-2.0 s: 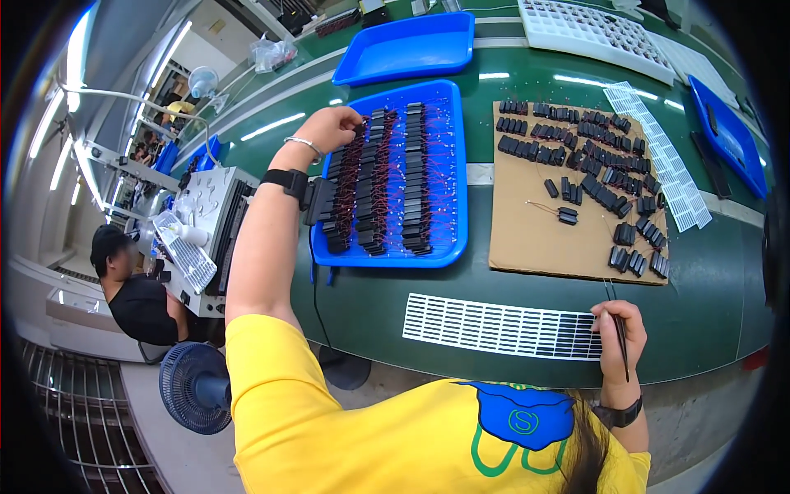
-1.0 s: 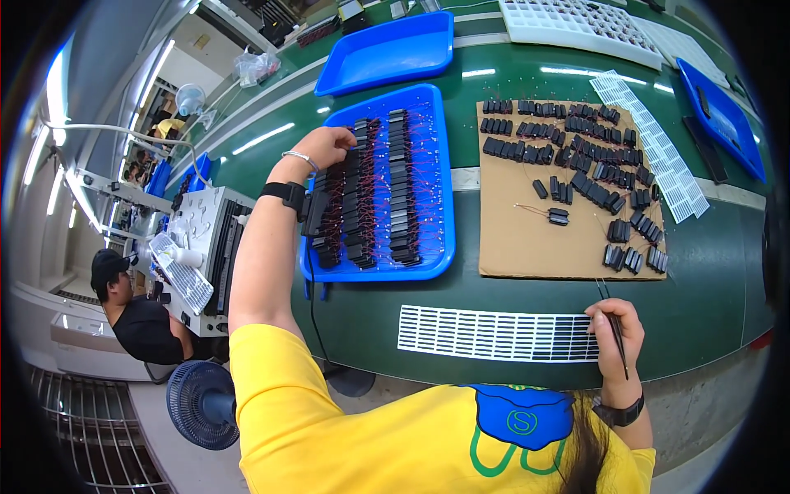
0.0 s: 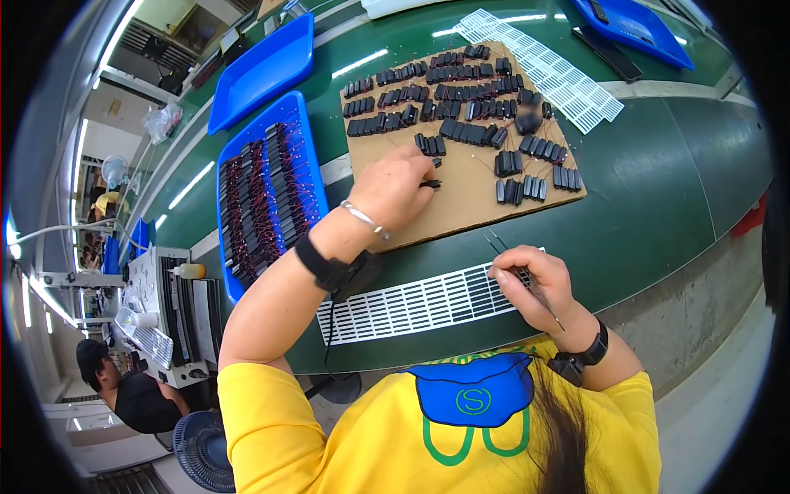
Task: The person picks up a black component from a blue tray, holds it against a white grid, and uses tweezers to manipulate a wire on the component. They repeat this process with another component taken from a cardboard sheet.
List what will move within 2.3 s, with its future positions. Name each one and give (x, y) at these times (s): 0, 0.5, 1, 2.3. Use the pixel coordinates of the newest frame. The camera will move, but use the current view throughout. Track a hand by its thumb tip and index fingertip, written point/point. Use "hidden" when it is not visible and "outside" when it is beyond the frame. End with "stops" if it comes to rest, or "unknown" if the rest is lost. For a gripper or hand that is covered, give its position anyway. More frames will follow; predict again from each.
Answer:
black wired component: (430, 184) (452, 293) (469, 293) (460, 273)
left hand: (426, 188)/(430, 177) (442, 305)/(451, 274) (452, 292)/(456, 242) (446, 270)/(453, 259)
right hand: (507, 274)/(505, 265) (487, 287)/(487, 269) (477, 295)/(482, 274) (501, 278)/(497, 264)

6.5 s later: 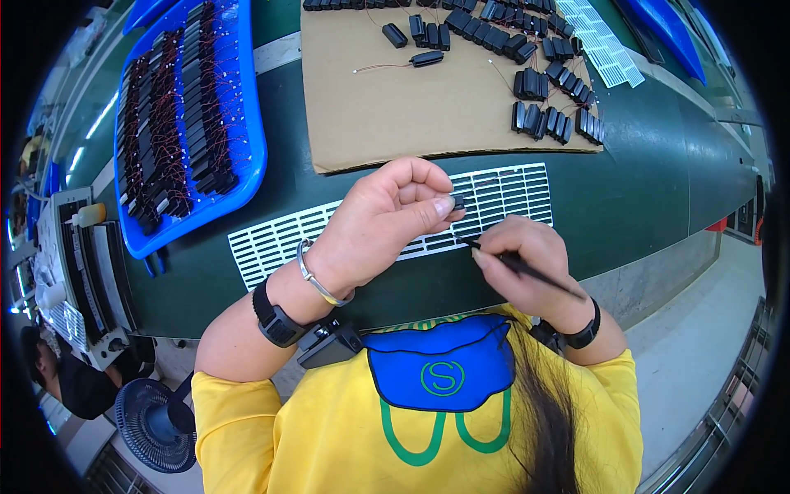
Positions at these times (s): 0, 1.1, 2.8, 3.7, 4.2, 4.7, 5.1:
black tweezers: (525, 268) (560, 226) (551, 223) stops
right hand: (482, 256)/(492, 257) (528, 217)/(535, 211) (512, 214)/(518, 207) (510, 216)/(519, 208) stops

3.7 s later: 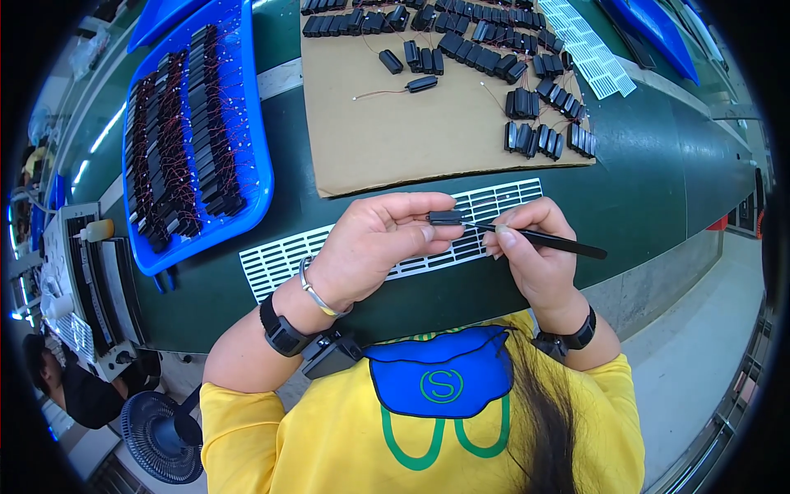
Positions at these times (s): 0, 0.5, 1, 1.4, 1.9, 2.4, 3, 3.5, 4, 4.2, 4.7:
black tweezers: (543, 240) (542, 239) (543, 239) (542, 240) (540, 253) (542, 271) (511, 264) (514, 265) (517, 262) (519, 274) (529, 314)
black wired component: (444, 217) (443, 218) (444, 220) (444, 221) (443, 224) (439, 224) (452, 238) (460, 251) (464, 248) (476, 260) (463, 303)
right hand: (504, 233)/(513, 225) (501, 233)/(509, 228) (501, 234)/(509, 226) (500, 235)/(507, 228) (500, 245)/(508, 237) (500, 261)/(509, 248) (479, 253)/(483, 241) (478, 262)/(489, 244) (483, 257)/(494, 244) (483, 267)/(493, 254) (481, 302)/(495, 297)

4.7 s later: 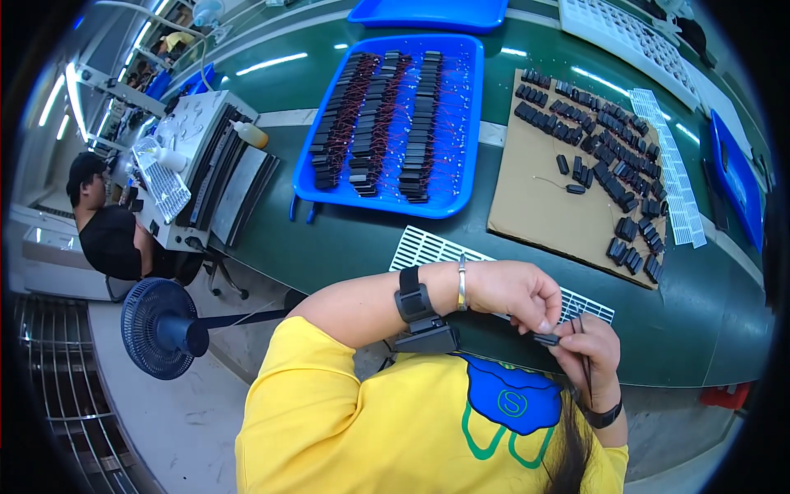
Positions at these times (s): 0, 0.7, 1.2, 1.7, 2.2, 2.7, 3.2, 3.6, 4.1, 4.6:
black tweezers: (585, 361) (603, 330) (603, 327) (605, 334) (597, 330) (613, 329) (602, 324) (605, 327) (607, 315) (589, 352)
black wired component: (546, 338) (370, 66) (383, 68) hidden hidden hidden hidden hidden hidden hidden
black wired component: (563, 164) (563, 164) (563, 164) (563, 164) (560, 164) (575, 227) (566, 303) (553, 277) (556, 282) (564, 285)
left hand: (547, 326)/(548, 324) (367, 66)/(376, 57) (373, 74)/(390, 67) (385, 52)/(400, 47) (554, 166)/(552, 152) (560, 234)/(572, 210) (551, 311)/(573, 294) (547, 283)/(555, 270) (549, 280)/(551, 272) (557, 285)/(561, 276)
right hand: (556, 344)/(571, 337) (590, 315)/(591, 309) (591, 315)/(594, 309) (593, 317)/(595, 312) (585, 314)/(591, 311) (589, 319)/(600, 307) (574, 310)/(587, 290) (586, 312)/(593, 296) (591, 301)/(593, 282) (566, 338)/(573, 330)

